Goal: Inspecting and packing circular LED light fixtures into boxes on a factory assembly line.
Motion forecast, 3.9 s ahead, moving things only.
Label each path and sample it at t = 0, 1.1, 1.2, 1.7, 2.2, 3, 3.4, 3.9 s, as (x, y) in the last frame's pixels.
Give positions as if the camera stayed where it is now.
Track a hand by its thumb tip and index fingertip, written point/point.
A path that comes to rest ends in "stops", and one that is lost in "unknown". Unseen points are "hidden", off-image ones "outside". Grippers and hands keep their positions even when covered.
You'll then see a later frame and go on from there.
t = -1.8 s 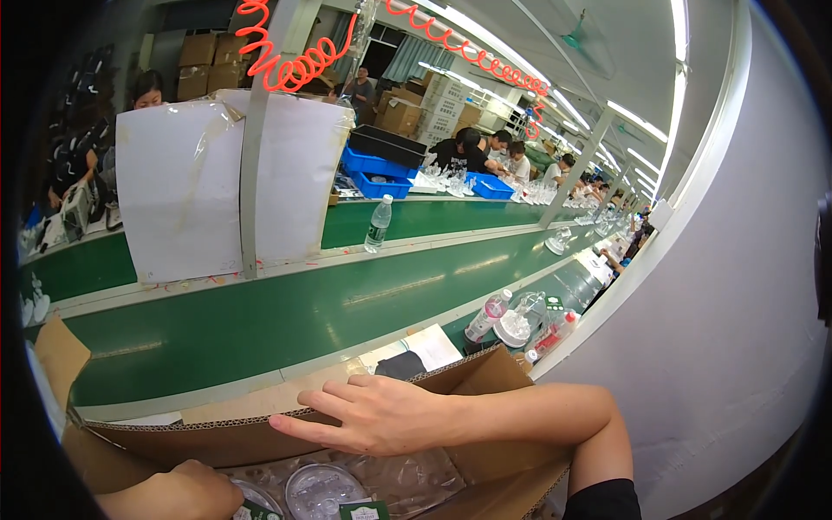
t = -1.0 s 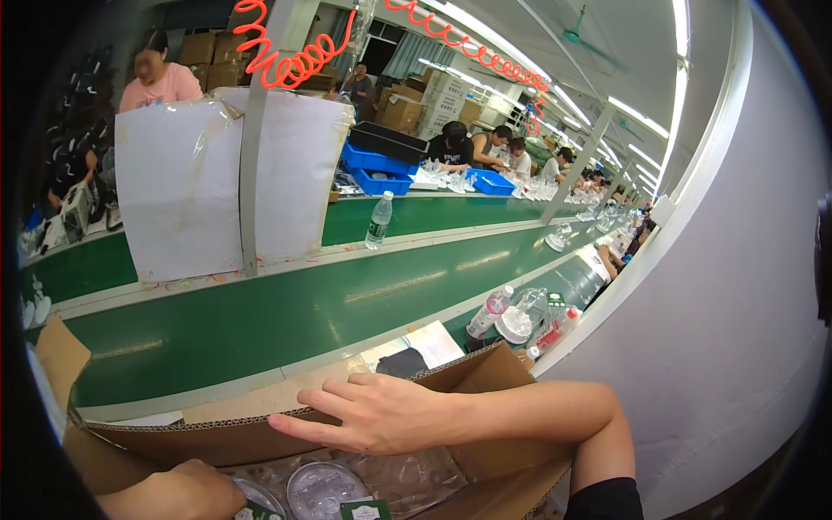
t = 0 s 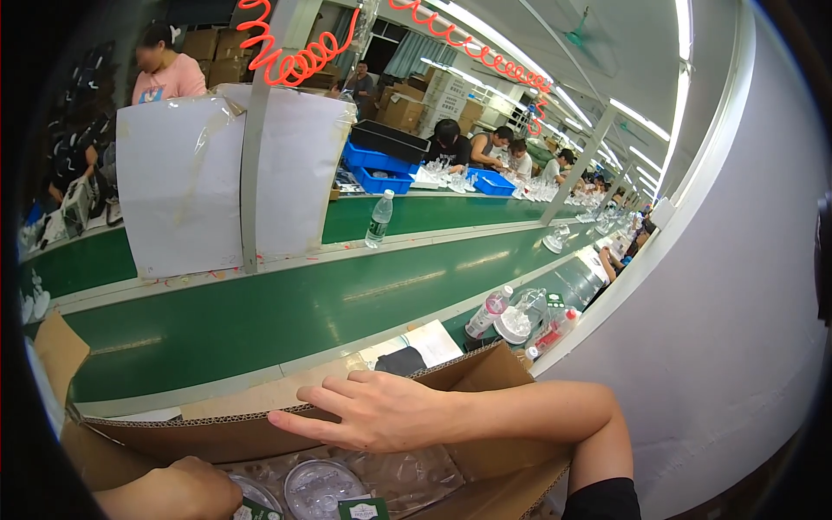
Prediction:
left hand: (210, 512)/(215, 501) (214, 511)/(215, 504) (216, 511)/(216, 503) (221, 517)/(210, 499) (212, 514)/(212, 505) (226, 519)/(220, 507) outside/(222, 518) (215, 518)/(217, 514)
right hand: (334, 431)/(273, 406) (332, 428)/(275, 408) (332, 428)/(274, 407) (334, 429)/(275, 407) (336, 424)/(274, 405) (338, 426)/(275, 407) (348, 436)/(288, 419) (348, 434)/(296, 409)

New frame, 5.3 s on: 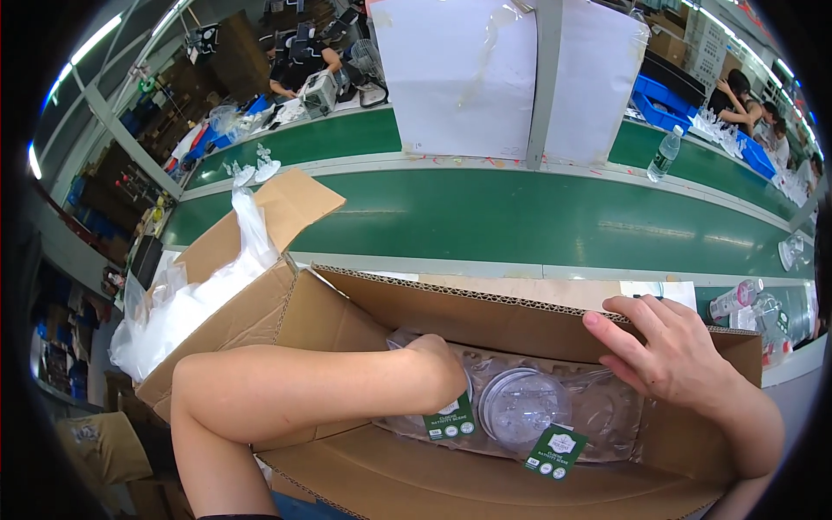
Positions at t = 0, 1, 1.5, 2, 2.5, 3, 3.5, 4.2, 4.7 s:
green paper hang tag: (449, 413) (442, 418) (443, 416) (451, 406) (455, 369) (441, 343) (447, 356) (459, 368) (451, 416)
left hand: (411, 393)/(417, 390) (406, 396)/(413, 391) (404, 398)/(418, 391) (403, 393)/(409, 387) (400, 389)/(406, 386) (390, 390)/(408, 381) (400, 393)/(403, 390) (407, 392)/(410, 392) (424, 391)/(427, 387)

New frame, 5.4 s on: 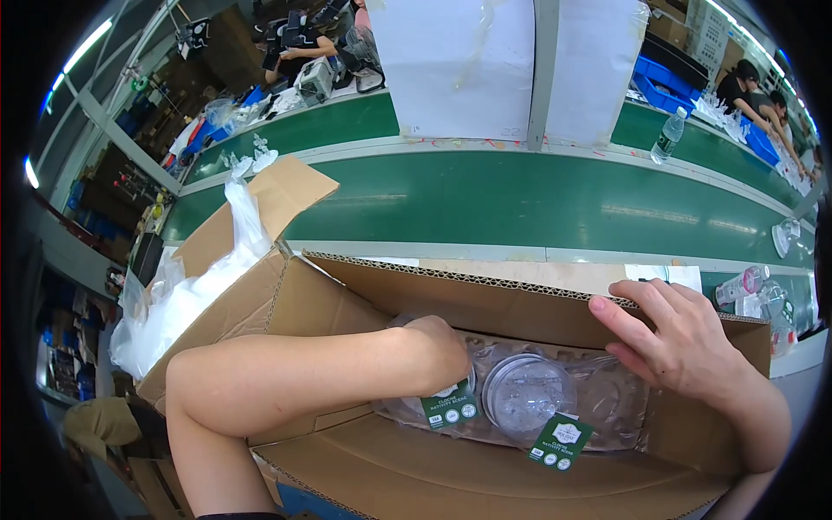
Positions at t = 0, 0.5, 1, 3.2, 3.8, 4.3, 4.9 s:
green paper hang tag: (449, 403) (450, 401) (449, 401) (423, 423) (419, 425) (434, 415) (435, 414)

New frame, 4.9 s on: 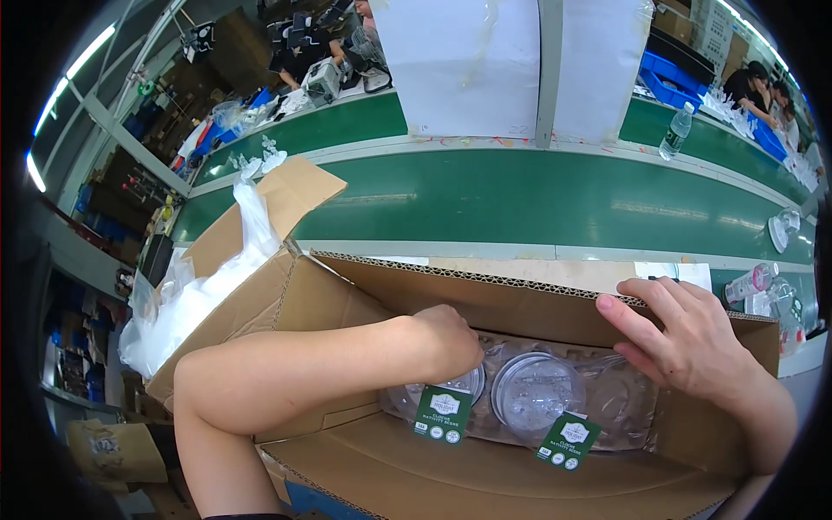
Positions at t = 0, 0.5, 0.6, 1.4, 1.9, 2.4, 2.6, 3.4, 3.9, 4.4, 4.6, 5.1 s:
left hand: (437, 365)/(443, 361) (436, 370)/(441, 366) (436, 370)/(441, 366) (431, 367)/(444, 360) (430, 367)/(438, 362) (428, 369)/(436, 364) (436, 368)/(434, 366) (434, 370)/(433, 366) (428, 373)/(435, 369) (418, 376)/(434, 371) (417, 376)/(433, 371) unknown

